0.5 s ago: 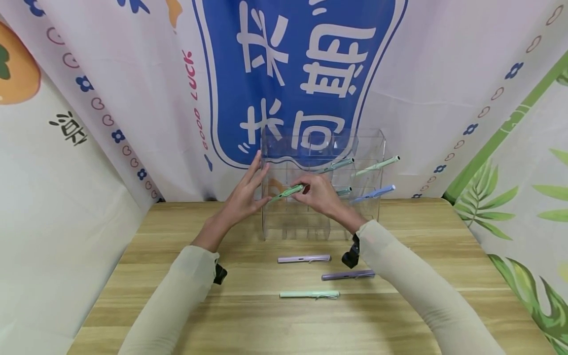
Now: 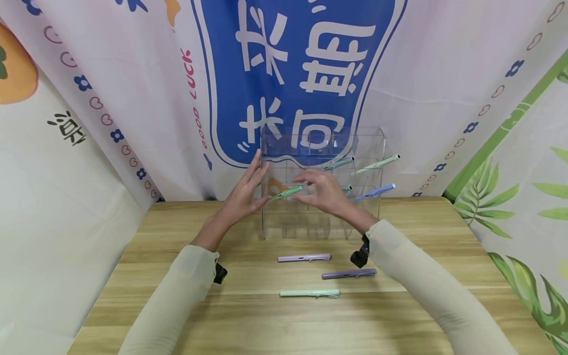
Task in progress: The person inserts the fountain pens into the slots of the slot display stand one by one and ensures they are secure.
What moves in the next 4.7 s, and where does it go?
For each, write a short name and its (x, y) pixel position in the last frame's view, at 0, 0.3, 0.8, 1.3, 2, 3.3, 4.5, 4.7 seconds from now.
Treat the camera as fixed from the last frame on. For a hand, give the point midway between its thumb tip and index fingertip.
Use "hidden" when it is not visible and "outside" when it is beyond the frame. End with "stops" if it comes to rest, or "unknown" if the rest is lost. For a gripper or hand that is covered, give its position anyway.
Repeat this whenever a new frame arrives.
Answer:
right hand: (285, 189) (291, 190) (307, 209) (328, 235) (351, 258) (356, 276) (360, 271) (364, 267)

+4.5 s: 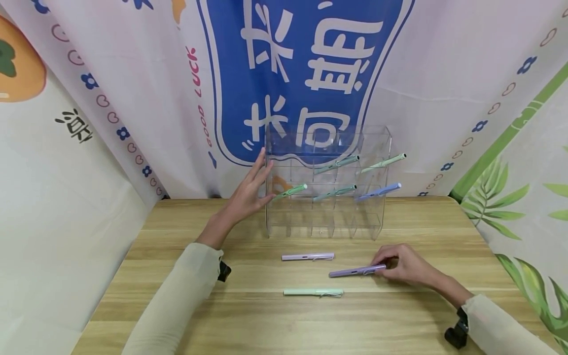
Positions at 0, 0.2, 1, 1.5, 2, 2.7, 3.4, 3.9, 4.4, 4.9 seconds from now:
dark purple fountain pen: (357, 271) (359, 269) (368, 257) (375, 244) (379, 233) (384, 222) (387, 216) (384, 217) (378, 219) (377, 222)
right hand: (365, 270) (368, 267) (377, 251) (384, 242) (388, 231) (394, 220) (396, 215) (391, 216) (384, 217) (378, 221)

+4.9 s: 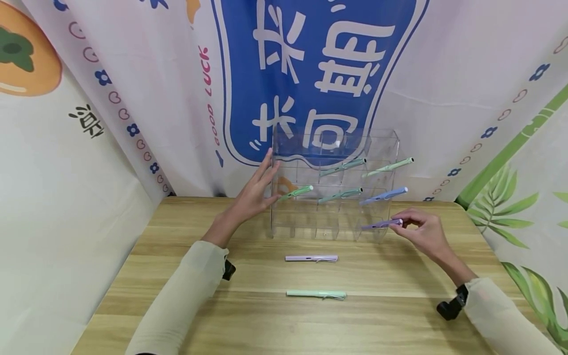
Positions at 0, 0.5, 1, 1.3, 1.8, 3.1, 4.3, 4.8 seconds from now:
right hand: (383, 224) (384, 224) (396, 219) (392, 222) (371, 232) (326, 282) (316, 295) (317, 294)

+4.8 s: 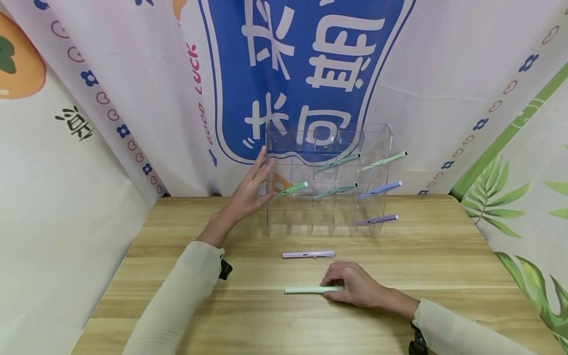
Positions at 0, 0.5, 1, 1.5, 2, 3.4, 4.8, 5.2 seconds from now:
pale mint fountain pen: (314, 289) (315, 287) (320, 278) (327, 260) (331, 244) (340, 217) (331, 220) (332, 220)
right hand: (314, 291) (315, 287) (320, 278) (327, 262) (332, 247) (339, 219) (328, 218) (329, 219)

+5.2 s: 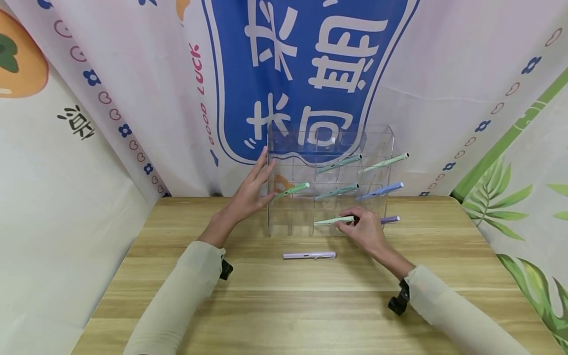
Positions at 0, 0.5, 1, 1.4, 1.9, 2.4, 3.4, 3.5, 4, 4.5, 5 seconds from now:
right hand: (330, 220) (332, 220) (340, 219) (343, 229) (326, 252) (313, 257) (310, 257) (310, 257) (311, 259) (310, 258) (311, 253)

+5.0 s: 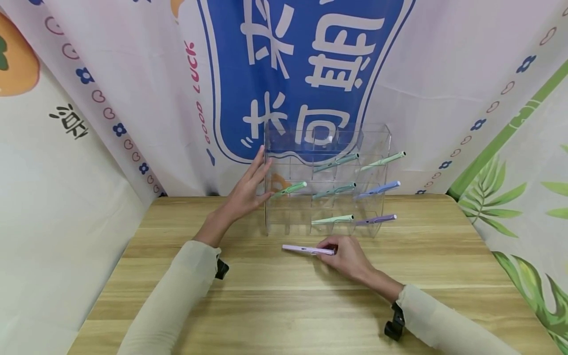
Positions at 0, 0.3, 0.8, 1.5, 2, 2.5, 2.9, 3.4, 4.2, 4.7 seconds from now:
light lilac fountain pen: (308, 249) (308, 246) (307, 238) (302, 221) (297, 216) (292, 215) (291, 216) stops
right hand: (309, 252) (309, 249) (307, 240) (303, 224) (297, 218) (292, 216) (290, 215) (287, 215) stops

